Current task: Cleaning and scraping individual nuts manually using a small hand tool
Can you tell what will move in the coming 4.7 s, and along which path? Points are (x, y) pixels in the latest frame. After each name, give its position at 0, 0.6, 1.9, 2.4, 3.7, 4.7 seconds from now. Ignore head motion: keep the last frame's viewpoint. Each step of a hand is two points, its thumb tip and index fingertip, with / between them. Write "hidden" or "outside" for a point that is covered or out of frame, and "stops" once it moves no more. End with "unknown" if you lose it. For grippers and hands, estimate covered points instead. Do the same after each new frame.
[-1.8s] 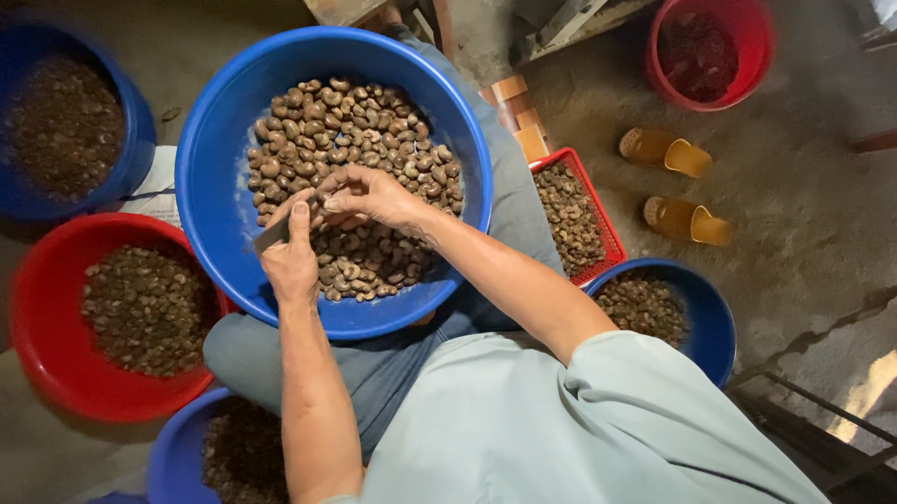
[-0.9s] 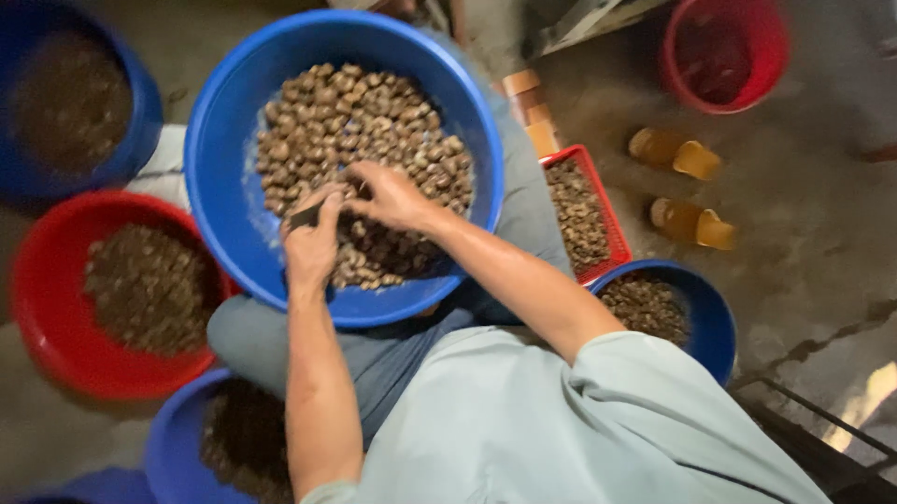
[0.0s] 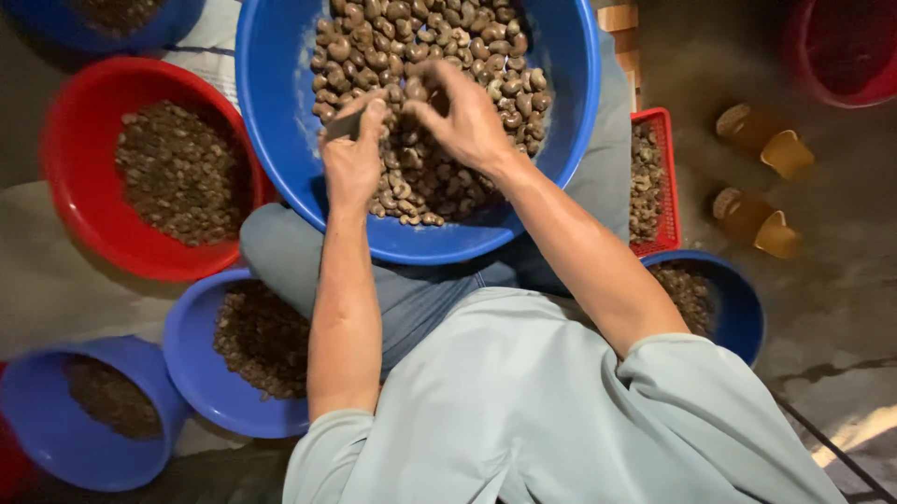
left hand: (379, 107)/(387, 96) (385, 117)/(390, 105) (359, 106)/(367, 92) (367, 104)/(374, 88) (377, 105)/(384, 92) (370, 104)/(381, 90)
right hand: (409, 105)/(414, 74) (654, 193)/(662, 182) (442, 119)/(403, 105) (396, 112)/(391, 102) (400, 97)/(391, 76) (402, 100)/(389, 83)

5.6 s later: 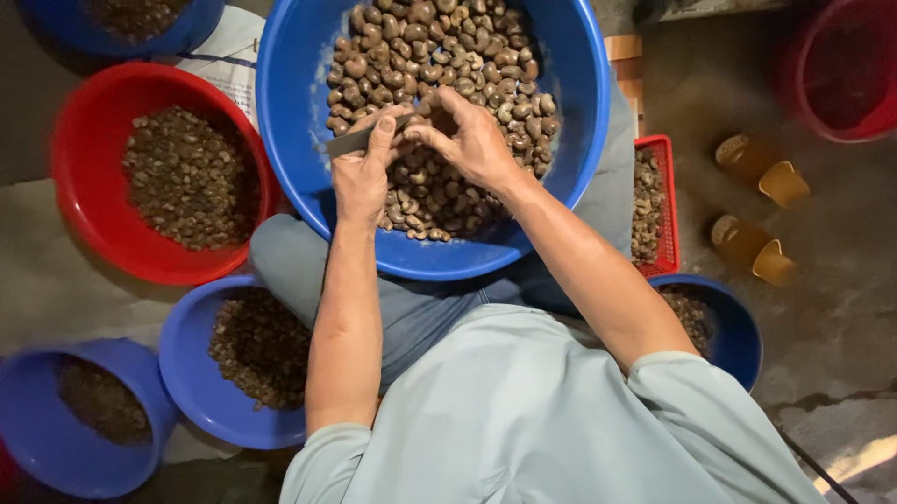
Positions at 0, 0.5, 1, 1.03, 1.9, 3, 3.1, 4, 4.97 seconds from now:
brown cashew nut: (416, 122) (418, 119) (420, 123) (419, 121) (501, 128) hidden hidden hidden hidden
left hand: (391, 119)/(404, 110) (397, 122)/(407, 111) (398, 122)/(406, 111) (395, 121)/(403, 110) (382, 122)/(390, 109) (383, 118)/(388, 106) (376, 120)/(380, 105) (376, 118)/(390, 102) (386, 118)/(392, 104)
right hand: (409, 132)/(426, 115) (413, 128)/(416, 100) (409, 136)/(421, 114) (410, 135)/(420, 114) (506, 132)/(505, 127) (611, 132)/(610, 108) (506, 136)/(486, 113) (423, 107)/(406, 89) (411, 115)/(406, 94)

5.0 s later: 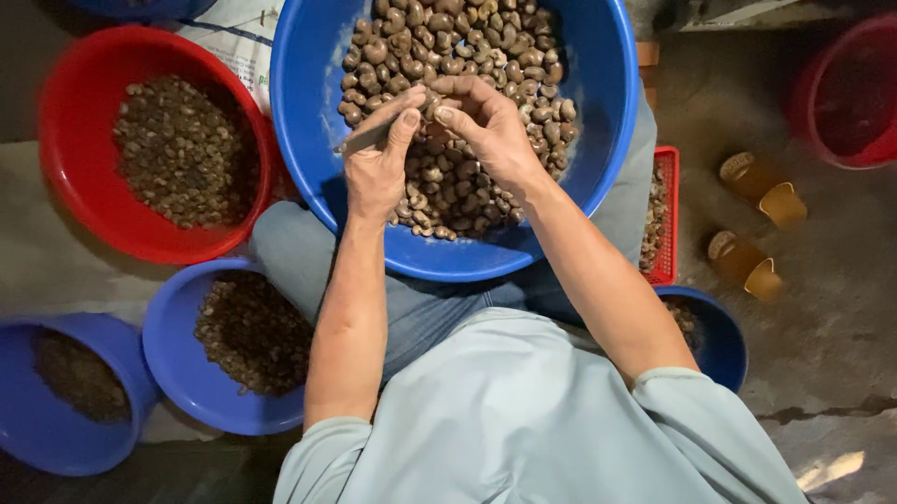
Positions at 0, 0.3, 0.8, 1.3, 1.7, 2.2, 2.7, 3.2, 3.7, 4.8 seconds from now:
small metal scraping knife: (373, 136) (376, 134) (378, 134) (374, 133) (376, 135) (379, 137) (380, 136) (376, 136) (377, 134) (405, 142)
brown cashew nut: (435, 108) (436, 105) (442, 112) (433, 111) (436, 108) (437, 110) (437, 114) (435, 115) (519, 101) hidden
left hand: (413, 113)/(420, 98) (420, 114)/(428, 101) (418, 114)/(428, 100) (415, 114)/(423, 99) (415, 113)/(424, 102) (420, 117)/(429, 106) (422, 116)/(431, 105) (416, 114)/(424, 104) (411, 116)/(416, 102) (431, 127)/(433, 116)
right hand: (438, 112)/(434, 88) (438, 112)/(436, 92) (442, 116)/(439, 93) (442, 112)/(435, 97) (443, 114)/(437, 102) (441, 116)/(434, 97) (441, 123)/(432, 92) (439, 125)/(434, 100) (515, 119)/(514, 86) (687, 194)/(698, 170)

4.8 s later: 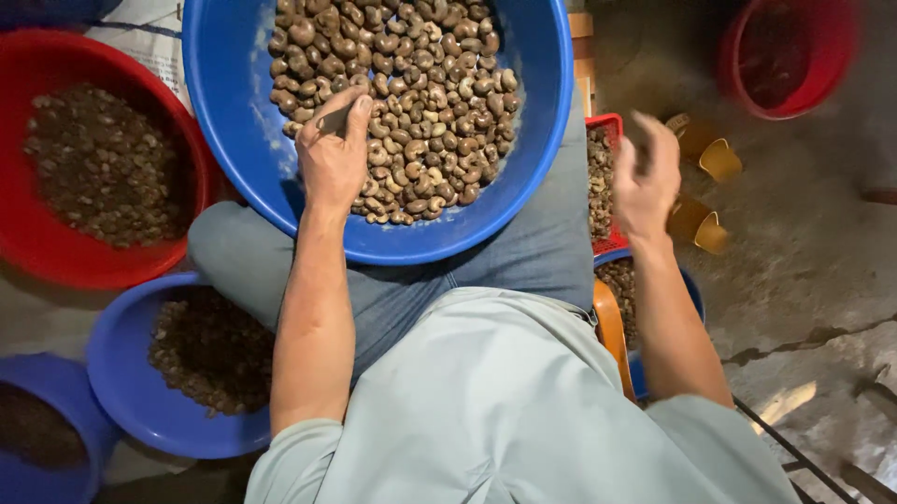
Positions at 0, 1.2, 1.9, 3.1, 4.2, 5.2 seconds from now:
right hand: (625, 148)/(632, 123) (395, 98)/(388, 69) (383, 110)/(387, 84) (387, 102)/(388, 91) (402, 90)/(384, 75) (400, 98)/(391, 81)

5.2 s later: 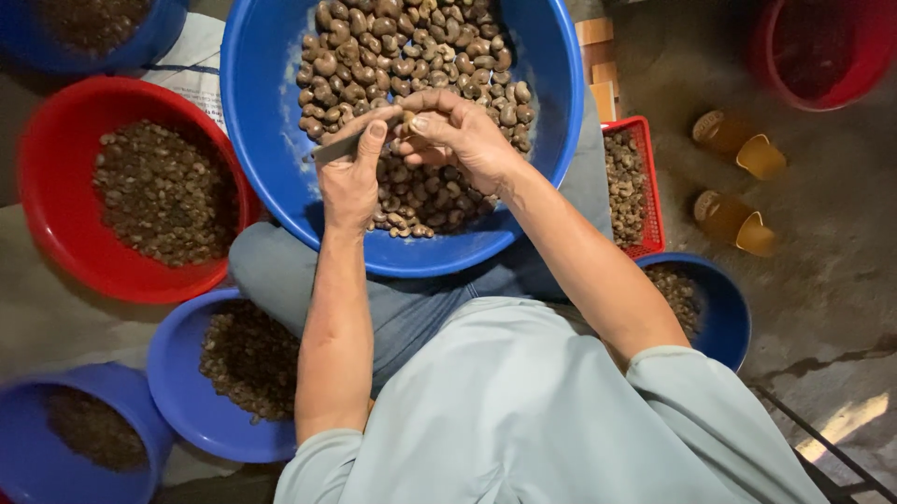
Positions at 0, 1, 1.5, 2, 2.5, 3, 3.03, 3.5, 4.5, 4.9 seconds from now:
small metal scraping knife: (342, 147) (355, 142) (365, 143) (366, 143) (370, 151) (358, 151) (359, 151) (363, 153) stops
brown cashew nut: hidden hidden hidden (471, 117) (424, 128) (424, 134) (423, 133) (425, 127) (427, 136) (425, 143)
left hand: (380, 123)/(392, 111) (390, 126)/(396, 112) (392, 138)/(399, 124) (395, 133)/(405, 119) (406, 138)/(419, 126) (397, 131)/(410, 121) (397, 133)/(409, 123) (399, 141)/(408, 129) (416, 142)/(427, 134) (410, 138)/(417, 129)
right hand: (414, 122)/(406, 106) (673, 256)/(685, 245) (506, 121)/(504, 111) (477, 127)/(477, 108) (421, 140)/(417, 110) (417, 147)/(421, 110) (418, 146)/(423, 109) (423, 139)/(427, 104) (420, 150)/(438, 118) (419, 150)/(430, 127)

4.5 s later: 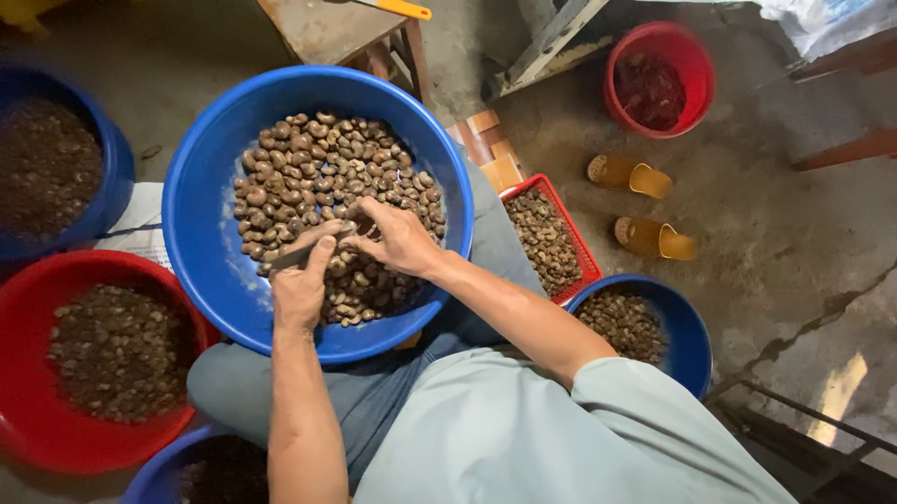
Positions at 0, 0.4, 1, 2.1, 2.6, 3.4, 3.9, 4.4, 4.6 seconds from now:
small metal scraping knife: (300, 255) (298, 254) (294, 259) (286, 254) (292, 238) (307, 244) (301, 250) (290, 250) (288, 250)
brown cashew nut: (348, 230) (347, 235) (347, 220) (337, 223) (544, 219) hidden hidden hidden hidden
left hand: (335, 235)/(345, 228) (331, 234)/(337, 226) (322, 231)/(328, 218) (314, 233)/(320, 216) (310, 229)/(315, 217) (327, 237)/(329, 225) (318, 236)/(322, 227) (309, 230)/(317, 216) (313, 229)/(319, 214)
right hand: (345, 242)/(354, 214) (343, 242)/(348, 222) (348, 227)/(347, 217) (344, 226)/(348, 219) (540, 208)/(548, 210) (596, 251)/(611, 237) (390, 215)/(366, 201) (339, 218)/(336, 210) (342, 212)/(335, 199)

